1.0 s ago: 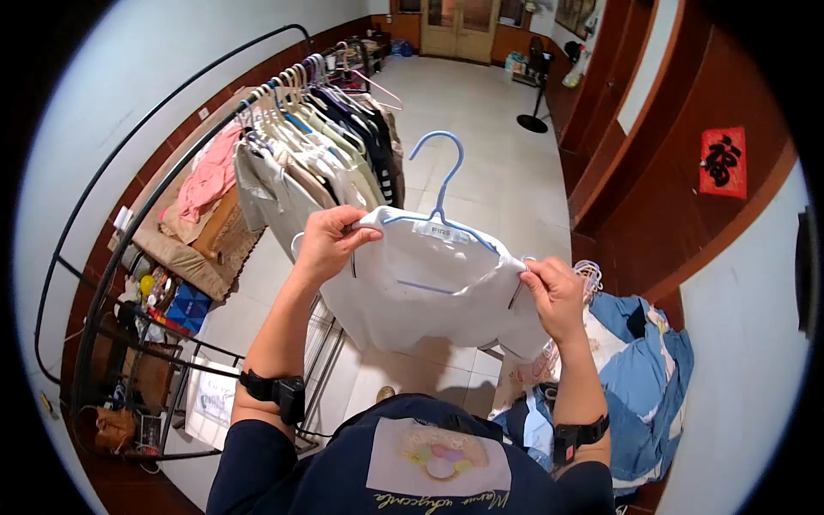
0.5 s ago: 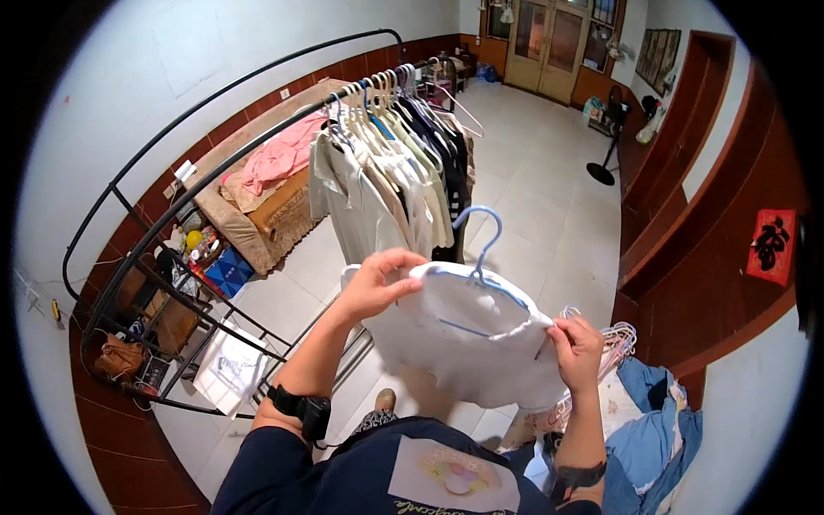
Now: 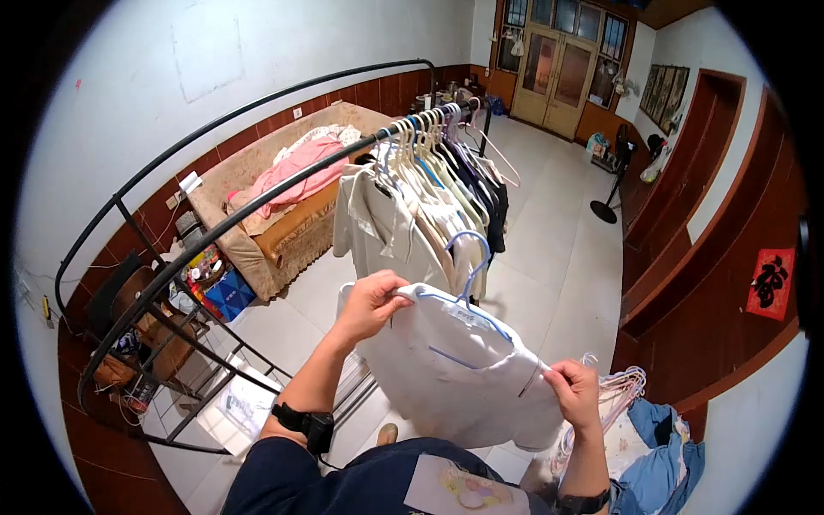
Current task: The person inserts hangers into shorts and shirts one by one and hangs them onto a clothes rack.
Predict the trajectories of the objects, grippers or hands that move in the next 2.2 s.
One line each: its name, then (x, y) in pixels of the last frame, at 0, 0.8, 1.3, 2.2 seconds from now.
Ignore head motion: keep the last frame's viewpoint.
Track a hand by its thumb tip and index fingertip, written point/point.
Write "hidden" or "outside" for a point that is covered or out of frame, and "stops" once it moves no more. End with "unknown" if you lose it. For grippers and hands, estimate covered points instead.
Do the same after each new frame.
white shirt on a blue hanger: (451, 371) (363, 252) (376, 252) (423, 291)
left hand: (407, 298)/(409, 290) (347, 195)/(347, 191) (356, 193)/(359, 189) (475, 423)/(470, 423)
right hand: (546, 372)/(548, 372) (419, 232)/(421, 238) (425, 239)/(429, 239) (604, 465)/(606, 469)

